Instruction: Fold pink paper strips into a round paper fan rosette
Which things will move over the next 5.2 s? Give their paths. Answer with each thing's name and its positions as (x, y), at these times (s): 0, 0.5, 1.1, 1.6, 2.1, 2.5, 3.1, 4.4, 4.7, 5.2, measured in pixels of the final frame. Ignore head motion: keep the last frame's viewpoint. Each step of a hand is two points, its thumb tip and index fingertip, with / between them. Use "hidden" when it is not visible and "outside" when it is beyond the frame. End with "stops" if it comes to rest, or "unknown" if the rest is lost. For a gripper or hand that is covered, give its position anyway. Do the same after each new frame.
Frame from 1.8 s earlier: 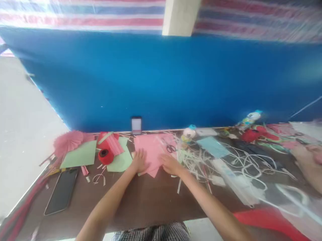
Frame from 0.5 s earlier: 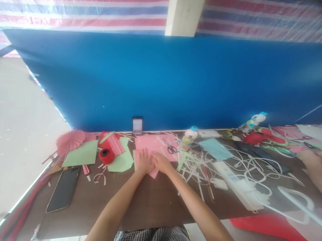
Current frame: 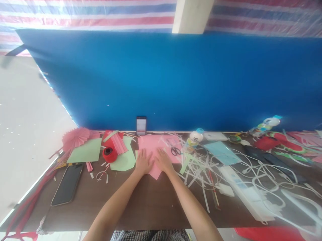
left hand: (153, 160)/(151, 151) (153, 161)/(152, 152) (153, 164)/(152, 152) (130, 158)/(138, 153) (133, 167)/(139, 164) (138, 166)/(140, 166) (138, 159)/(136, 164) (139, 162)/(143, 155) (140, 162)/(143, 155) (142, 164)/(147, 159)
right hand: (155, 157)/(156, 149) (155, 158)/(157, 148) (157, 158)/(157, 149) (177, 163)/(166, 158) (175, 164)/(166, 161) (173, 165)/(170, 163) (170, 159)/(170, 162) (170, 162)/(164, 155) (156, 162)/(151, 155) (151, 163)/(149, 156)

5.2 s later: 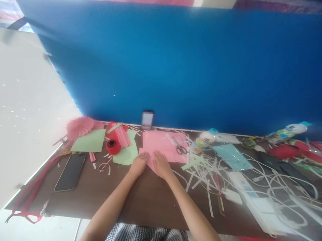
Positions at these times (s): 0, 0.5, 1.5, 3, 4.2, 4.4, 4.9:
left hand: (145, 160)/(151, 155) (148, 162)/(151, 154) (145, 159)/(147, 157) (140, 152)/(138, 157) (148, 159)/(152, 152) (155, 166)/(153, 152) (155, 167)/(153, 152)
right hand: (154, 159)/(153, 152) (163, 161)/(160, 154) (169, 162)/(162, 160) (169, 153)/(174, 159) (170, 152)/(170, 154) (170, 152)/(172, 149) (156, 161)/(155, 152)

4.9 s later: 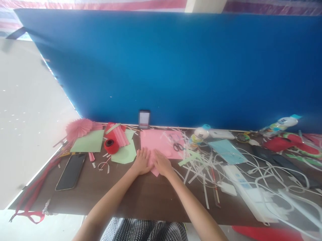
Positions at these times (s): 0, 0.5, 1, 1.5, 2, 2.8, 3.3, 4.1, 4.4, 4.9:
left hand: (153, 165)/(150, 150) (151, 161)/(151, 150) (149, 156)/(150, 151) (142, 154)/(143, 156) (142, 149)/(138, 152) (146, 159)/(147, 160) (152, 171)/(152, 159) (147, 161)/(148, 162) (147, 156)/(146, 159) (146, 153)/(141, 157)
right hand: (154, 158)/(153, 150) (167, 156)/(169, 149) (162, 157)/(161, 158) (162, 156)/(162, 158) (160, 150)/(162, 152) (160, 159)/(158, 159) (154, 166)/(152, 157) (167, 159)/(164, 161) (165, 156)/(164, 159) (163, 152)/(166, 155)

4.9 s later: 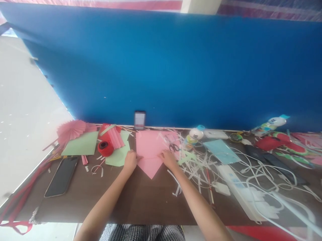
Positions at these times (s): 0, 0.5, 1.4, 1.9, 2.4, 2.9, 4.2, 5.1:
left hand: (141, 155)/(137, 159) (144, 160)/(145, 162) (149, 164)/(150, 155) (144, 160)/(145, 158) (140, 156)/(140, 158) (138, 156)/(138, 158) (144, 160)/(145, 158) (157, 164)/(153, 153)
right hand: (159, 153)/(161, 156) (159, 155)/(158, 156) (165, 159)/(166, 151) (162, 158)/(160, 160) (161, 157)/(159, 159) (150, 155)/(151, 158) (159, 152)/(162, 156) (164, 152)/(167, 153)

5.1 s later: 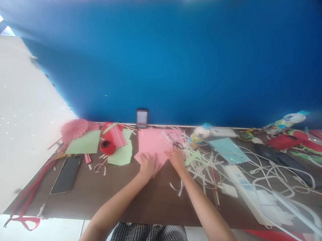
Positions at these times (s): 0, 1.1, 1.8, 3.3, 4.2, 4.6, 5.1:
pink paper sheet with green edges: (157, 155) (160, 156) (159, 155) (156, 156) (162, 161) (163, 163) (161, 167)
left hand: (159, 163)/(156, 152) (157, 155)/(157, 158) (157, 156)/(153, 154) (148, 152)/(148, 151) (157, 162)/(159, 165) (161, 165)/(160, 167) (159, 170)/(158, 175)
right hand: (166, 151)/(170, 152) (171, 157)/(171, 159) (171, 154)/(172, 154) (170, 158)/(168, 158) (172, 160)/(173, 158) (171, 157)/(170, 159) (175, 158)/(170, 159)

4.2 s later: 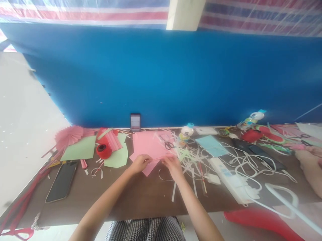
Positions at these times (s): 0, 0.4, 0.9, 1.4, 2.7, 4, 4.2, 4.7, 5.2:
pink paper sheet with green edges: (156, 159) (156, 160) (155, 163) (153, 164) (150, 165) (149, 163) (149, 161) stops
left hand: (151, 159)/(153, 162) (155, 162)/(155, 164) (153, 166)/(153, 171) (152, 163)/(154, 168) (149, 162)/(152, 161) (148, 161)/(150, 161) (148, 161)/(149, 161) (148, 163)/(150, 163) (144, 159)/(145, 158)
right hand: (164, 156)/(165, 155) (164, 154)/(163, 156) (167, 154)/(162, 156) (161, 155)/(161, 154) (153, 158)/(152, 158) (152, 160)/(153, 159) (151, 160)/(153, 160) (151, 160)/(152, 160) (156, 161)/(156, 162)

